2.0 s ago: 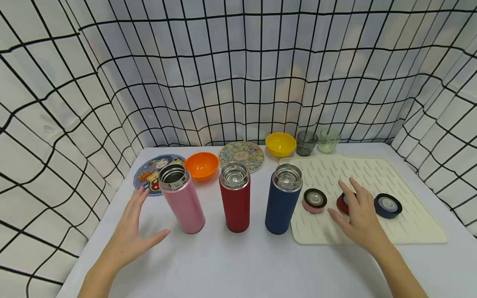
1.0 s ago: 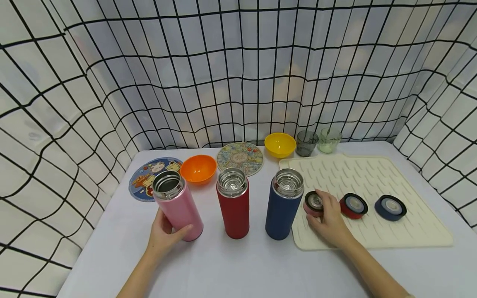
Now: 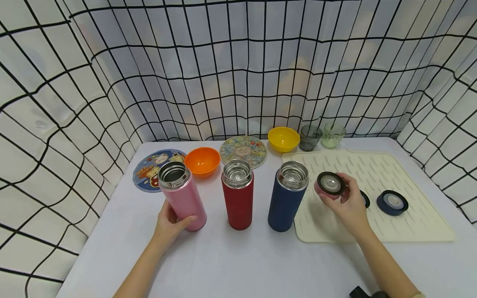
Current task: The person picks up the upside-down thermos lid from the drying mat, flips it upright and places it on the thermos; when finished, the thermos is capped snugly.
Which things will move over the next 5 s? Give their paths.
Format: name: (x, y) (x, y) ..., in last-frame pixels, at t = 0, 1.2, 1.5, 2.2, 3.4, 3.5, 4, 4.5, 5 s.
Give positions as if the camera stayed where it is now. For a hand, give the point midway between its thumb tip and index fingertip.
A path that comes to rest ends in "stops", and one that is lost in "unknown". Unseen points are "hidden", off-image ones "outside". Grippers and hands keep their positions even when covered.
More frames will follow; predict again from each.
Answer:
pink thermos lid: (329, 185) (275, 178) (237, 178) (185, 180) (167, 172) stops
right hand: (319, 185) (269, 175) (228, 176) (171, 183) (152, 170) (151, 169) (157, 170) (162, 168) (161, 169)

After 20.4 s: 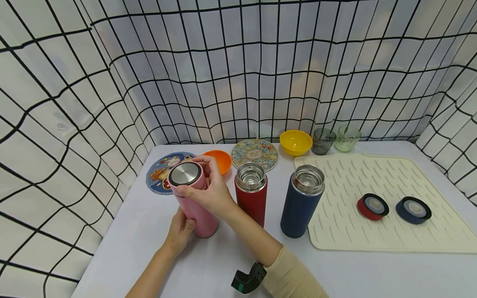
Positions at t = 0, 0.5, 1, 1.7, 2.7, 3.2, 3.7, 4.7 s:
left hand: (187, 207) (186, 208) (187, 208) (187, 207) (187, 207) (186, 207) (177, 201) (161, 218)
right hand: (177, 173) (179, 167) (177, 170) (177, 171) (176, 172) (175, 172) (178, 172) (255, 234)

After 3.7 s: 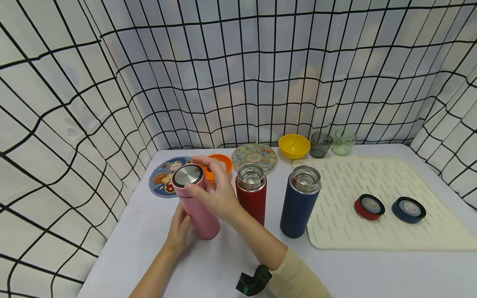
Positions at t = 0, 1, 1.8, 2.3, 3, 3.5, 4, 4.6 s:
red thermos lid: (370, 207) (370, 207) (370, 207) (370, 207) (368, 205) (368, 205) (361, 202) (366, 196)
left hand: (180, 202) (167, 215) (230, 216) (238, 212) (239, 214) stops
right hand: (182, 172) (255, 228) (346, 192) (360, 191) (353, 196) (353, 198) (350, 194) (356, 192)

